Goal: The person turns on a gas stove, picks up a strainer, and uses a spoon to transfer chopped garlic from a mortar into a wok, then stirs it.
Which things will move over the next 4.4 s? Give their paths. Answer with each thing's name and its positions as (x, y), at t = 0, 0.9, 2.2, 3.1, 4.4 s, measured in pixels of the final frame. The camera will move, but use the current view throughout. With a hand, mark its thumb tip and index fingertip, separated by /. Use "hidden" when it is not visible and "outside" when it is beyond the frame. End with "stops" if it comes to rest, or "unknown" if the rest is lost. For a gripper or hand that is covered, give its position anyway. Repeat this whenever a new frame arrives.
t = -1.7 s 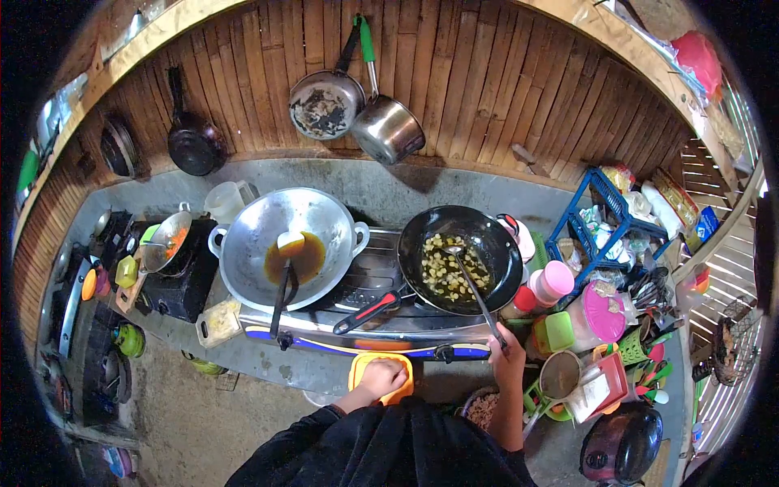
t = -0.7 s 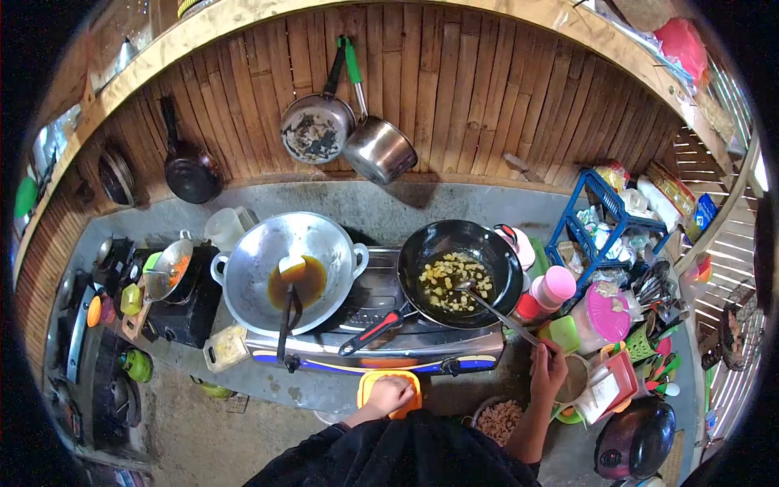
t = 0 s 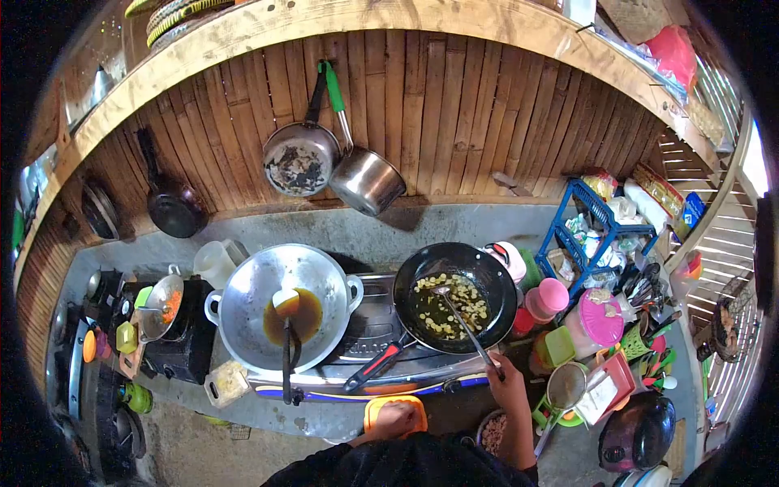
long metal spoon: (469, 330) (496, 374) (487, 369) (480, 329) (477, 335)
left hand: (416, 416)/(409, 417) (369, 383)/(390, 395) (357, 378)/(359, 381) stops
right hand: (490, 369)/(492, 358) (528, 401)/(530, 394) (512, 396)/(515, 384) (496, 361)/(499, 351) (507, 364)/(509, 358)

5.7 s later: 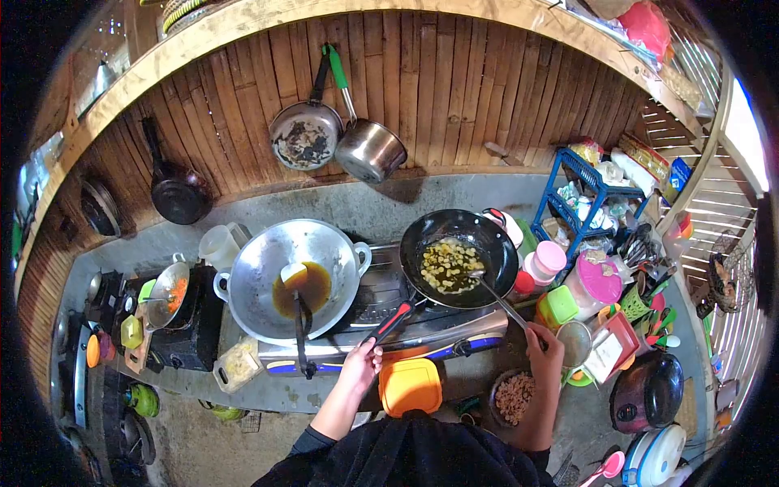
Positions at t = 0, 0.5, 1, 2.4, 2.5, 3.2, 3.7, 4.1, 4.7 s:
long metal spoon: (504, 304) (477, 290) (497, 315) (520, 302) (520, 301) (483, 287) (509, 306) (501, 292) (490, 285)
left hand: (371, 339)/(373, 342) (363, 341)/(375, 345) (412, 377)/(411, 376) (422, 384)/(416, 378) stops
right hand: (529, 331)/(530, 325) (491, 325)/(494, 313) (537, 335)/(534, 329) (551, 326)/(551, 320) (550, 327)/(551, 321) (502, 319)/(503, 308) (549, 331)/(546, 327) (524, 325)/(525, 317) (512, 320)/(513, 309)

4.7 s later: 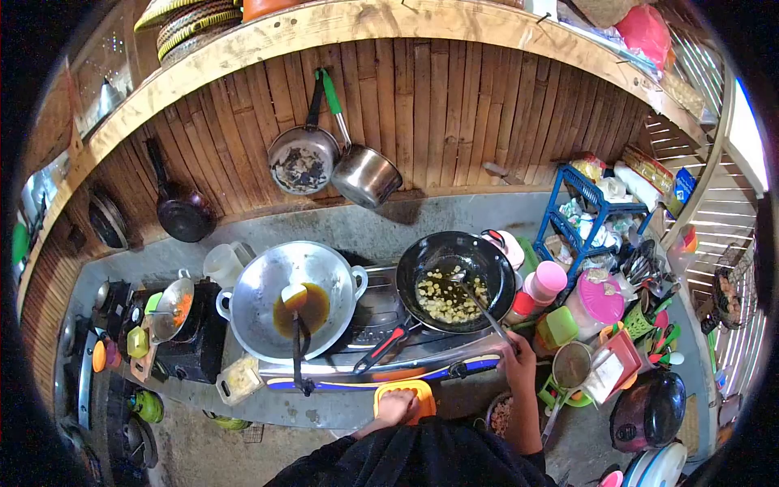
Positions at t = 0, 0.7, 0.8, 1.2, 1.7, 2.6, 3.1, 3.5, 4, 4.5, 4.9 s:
long metal spoon: (483, 310) (513, 330) (506, 323) (483, 314) (486, 329) (478, 314) (485, 317) (508, 333) (479, 312) (477, 313) (495, 322)
right hand: (504, 346)/(506, 334) (541, 346)/(542, 341) (535, 345)/(537, 340) (496, 347)/(500, 337) (518, 352)/(519, 345) (497, 349)/(499, 336) (520, 344)/(519, 337) (549, 347)/(546, 344) (506, 345)/(508, 339) (501, 347)/(503, 339) (541, 344)/(538, 340)

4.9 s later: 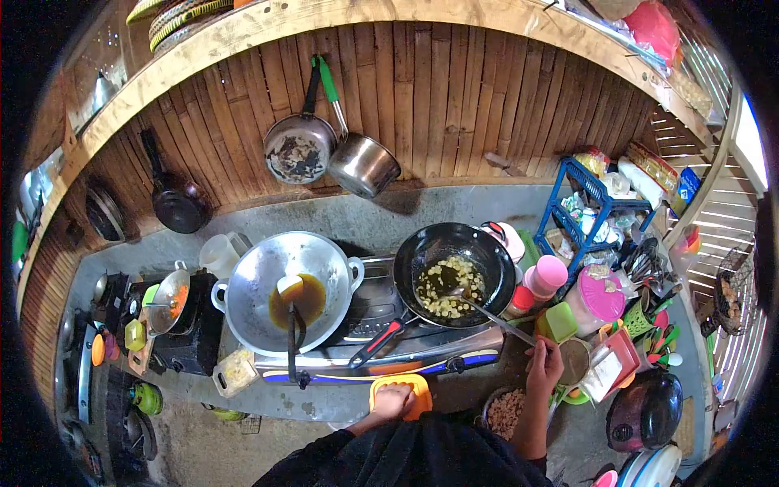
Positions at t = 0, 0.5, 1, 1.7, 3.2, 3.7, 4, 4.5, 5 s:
long metal spoon: (494, 318) (513, 325) (481, 301) (492, 316) (481, 318) (506, 328) (489, 308) (479, 307) (501, 321)
right hand: (540, 342)/(538, 338) (553, 345)/(552, 341) (501, 335)/(504, 323) (536, 337)/(532, 331) (507, 348)/(511, 341) (544, 347)/(547, 346) (520, 341)/(522, 335) (498, 344)/(500, 332) (541, 342)/(539, 338)

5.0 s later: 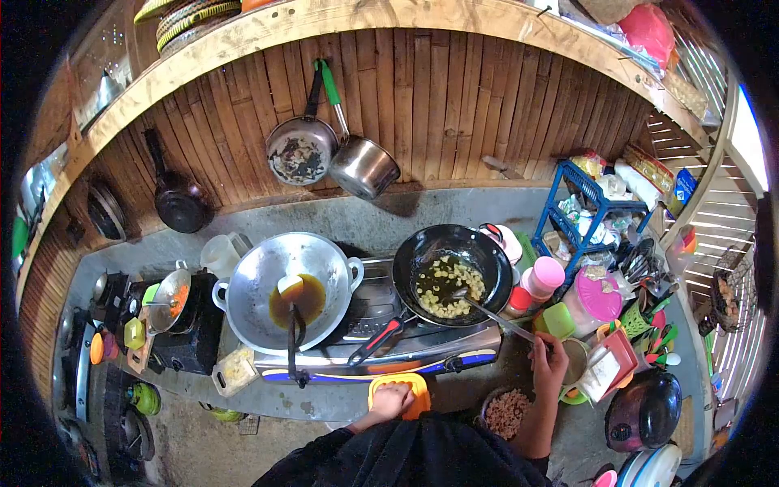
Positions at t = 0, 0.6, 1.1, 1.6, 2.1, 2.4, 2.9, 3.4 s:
long metal spoon: (498, 319) (507, 311) (480, 304) (497, 319) (510, 317) (493, 304) (473, 310) (514, 323)
right hand: (538, 339)/(536, 336) (538, 337)/(536, 334) (496, 344)/(499, 329) (542, 339)/(539, 337) (548, 341)/(546, 339) (516, 340)/(518, 331) (503, 345)/(504, 334) (557, 340)/(554, 337)

